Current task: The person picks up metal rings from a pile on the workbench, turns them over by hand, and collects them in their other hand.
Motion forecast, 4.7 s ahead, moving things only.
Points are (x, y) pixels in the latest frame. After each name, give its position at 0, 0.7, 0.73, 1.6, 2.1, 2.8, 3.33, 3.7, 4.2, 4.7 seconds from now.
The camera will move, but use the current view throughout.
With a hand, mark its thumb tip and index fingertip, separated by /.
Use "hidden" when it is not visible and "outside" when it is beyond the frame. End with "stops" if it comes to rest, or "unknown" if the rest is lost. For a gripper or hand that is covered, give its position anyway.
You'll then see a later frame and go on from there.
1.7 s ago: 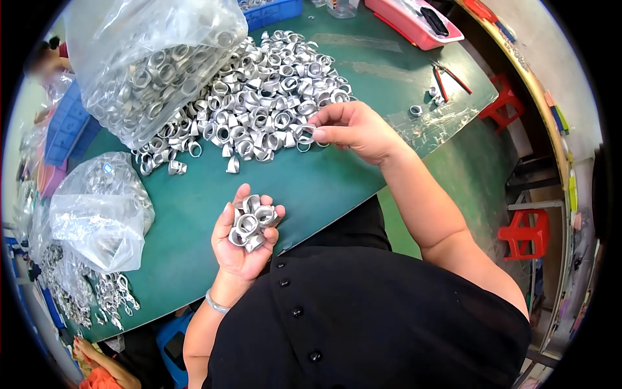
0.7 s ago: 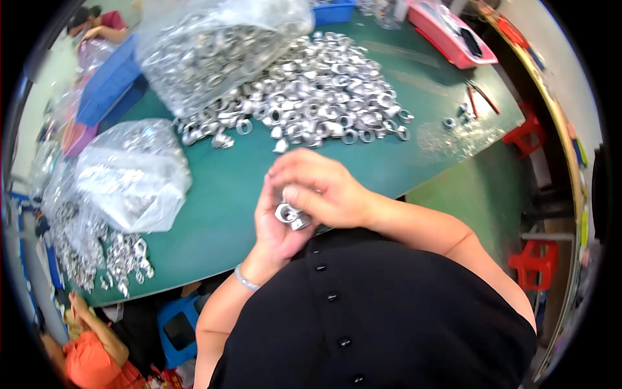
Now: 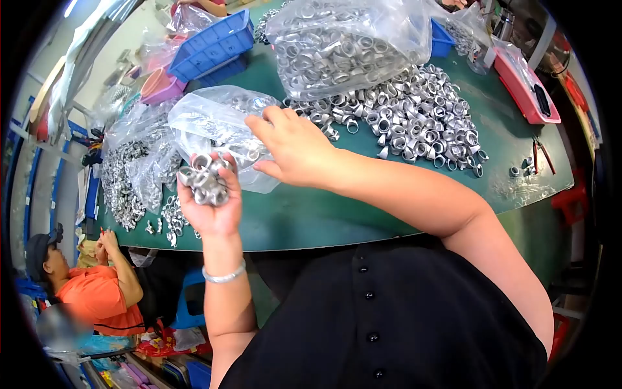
small clear plastic bag of rings: (225, 134) (243, 137) stops
silver ring: hidden hidden hidden (433, 137) (442, 153) hidden hidden hidden hidden hidden
silver ring: hidden hidden hidden hidden hidden (424, 157) (418, 164) (413, 170) (420, 169) hidden
left hand: (182, 175)/(194, 154) (241, 156)/(239, 136) (259, 161)/(260, 143) (393, 183)/(398, 182) (398, 185)/(403, 185) (398, 186)/(404, 187) (403, 174)/(409, 173) (401, 171)/(405, 173) (389, 161)/(408, 173) (389, 179)/(400, 181)
right hand: (267, 157)/(253, 121) (424, 128)/(425, 125) (424, 131)/(427, 126) (439, 136)/(435, 136) (451, 157)/(444, 142) (431, 165)/(430, 159) (425, 176)/(426, 167) (417, 179)/(421, 173) (427, 170)/(420, 171) (433, 154)/(433, 144)

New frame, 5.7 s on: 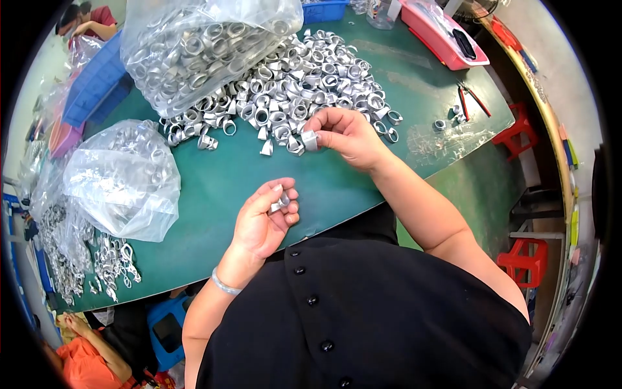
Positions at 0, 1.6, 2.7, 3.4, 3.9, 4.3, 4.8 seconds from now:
handful of silver rings: (279, 203) (279, 204) (267, 212) stops
silver ring: (310, 140) (320, 165) hidden hidden hidden hidden hidden
silver ring: (294, 146) (302, 161) hidden hidden hidden hidden hidden
silver ring: hidden hidden hidden hidden (281, 172) (289, 186) (289, 186)
silver ring: hidden hidden hidden hidden (282, 139) (302, 133) hidden
left hand: (278, 186)/(289, 183) (276, 185)/(289, 183) (248, 186)/(278, 184) (249, 186)/(279, 186) (248, 187)/(278, 188) (249, 186)/(279, 187) (238, 187)/(268, 184)
right hand: (314, 137)/(311, 132) (311, 156)/(309, 155) (298, 170)/(289, 154) (301, 133)/(293, 126) (287, 144)/(289, 137) (312, 129)/(307, 129) (268, 180)/(257, 161)

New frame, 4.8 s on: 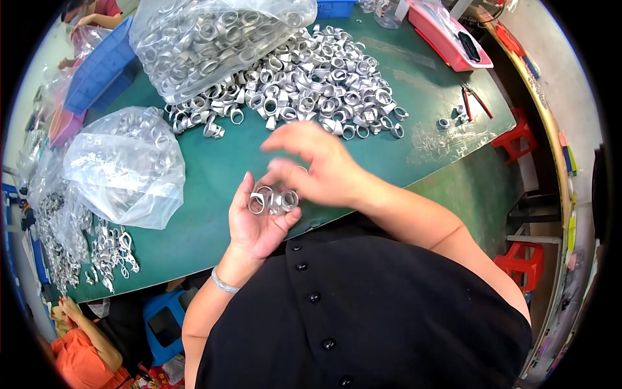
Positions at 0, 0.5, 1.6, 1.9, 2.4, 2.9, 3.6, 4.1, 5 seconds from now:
handful of silver rings: (272, 201) (260, 208) (266, 205) (259, 214) (252, 211) stops
silver ring: (274, 137) (274, 137) (274, 137) (273, 139) (275, 143) (299, 129) hidden hidden hidden
silver ring: hidden hidden hidden hidden (265, 124) (265, 124) (264, 131) (305, 115) hidden
left hand: (246, 175)/(277, 172) (240, 185)/(265, 181) (240, 180)/(273, 169) (236, 185)/(263, 178) (226, 184)/(254, 177) (225, 185)/(254, 178) (227, 186)/(256, 180) (229, 186)/(257, 180) (229, 185)/(254, 175)
right hand: (279, 166)/(269, 147) (301, 150)/(294, 132) (277, 195)/(257, 178) (279, 134)/(283, 125) (281, 148)/(273, 138) (309, 130)/(288, 115) (275, 137)/(267, 127) (319, 114)/(297, 100) (272, 116)/(270, 97)

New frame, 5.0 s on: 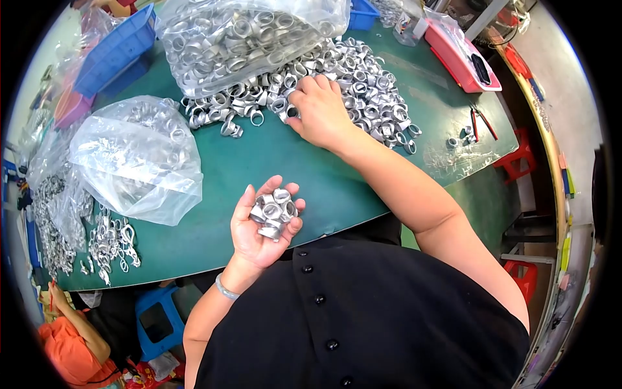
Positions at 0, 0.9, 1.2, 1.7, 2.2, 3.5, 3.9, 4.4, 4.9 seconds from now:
silver ring: hidden (310, 121) (330, 116) (298, 150) hidden hidden hidden hidden hidden
silver ring: hidden hidden hidden hidden hidden (324, 130) (332, 127) (371, 109) (376, 116)
right hand: (294, 122)/(295, 102) (308, 131)/(311, 118) (337, 117)/(324, 109) (318, 116)/(280, 143) (335, 124)/(325, 106) (335, 132)/(325, 124) (338, 144)/(344, 131) (380, 116)/(375, 111) (382, 94)/(378, 101)

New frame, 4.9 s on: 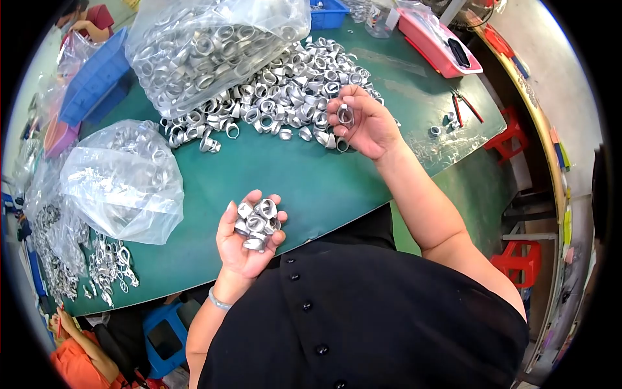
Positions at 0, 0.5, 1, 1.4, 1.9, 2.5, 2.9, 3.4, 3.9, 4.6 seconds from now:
small clear plastic bag of rings: (122, 181) (122, 181) (122, 181) (122, 181) (122, 181) (122, 181) (122, 181) (116, 180) (108, 162) (123, 158)
handful of silver rings: (257, 224) (256, 225) (257, 224) (257, 224) (257, 224) (247, 235) (120, 270) (125, 177) hidden hidden
silver ring: (285, 134) (285, 134) (285, 134) (285, 135) (285, 138) (233, 192) hidden hidden hidden hidden
left hand: (231, 202)/(256, 193) (229, 203)/(254, 194) (230, 202)/(255, 194) (229, 202)/(255, 194) (229, 202)/(256, 194) (215, 213)/(246, 202) (98, 265)/(105, 248) (109, 182)/(110, 169) (61, 174)/(64, 175) (263, 196)/(265, 174)
right hand: (349, 92)/(346, 99) (305, 137)/(317, 127) (313, 131)/(304, 130) (292, 134)/(292, 127) (290, 136)/(288, 138) (242, 187)/(244, 186) (128, 249)/(125, 240) (157, 218)/(144, 188) (100, 101)/(94, 104) (344, 146)/(340, 138)

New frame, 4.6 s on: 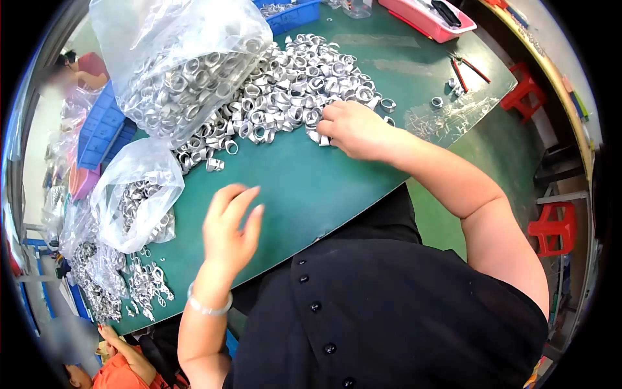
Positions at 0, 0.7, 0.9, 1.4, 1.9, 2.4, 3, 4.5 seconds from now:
silver ring: (322, 138) (354, 136) (363, 128) (356, 142) hidden hidden hidden hidden
silver ring: hidden (320, 138) (321, 136) (331, 151) (317, 182) (315, 186) (315, 187) (318, 196)
left hand: (256, 207)/(253, 187) (321, 146)/(318, 142) (323, 148)/(321, 141) (331, 166)/(306, 133) (298, 151)/(329, 148) (314, 161)/(327, 160) (316, 164)/(327, 162) (316, 168)/(329, 164)
right hand: (336, 141)/(330, 134) (358, 147)/(363, 133) (357, 144)/(347, 121) (337, 162)/(331, 136) (328, 179)/(317, 160) (363, 119)/(357, 104) (351, 130)/(352, 125) (370, 133)/(368, 125)

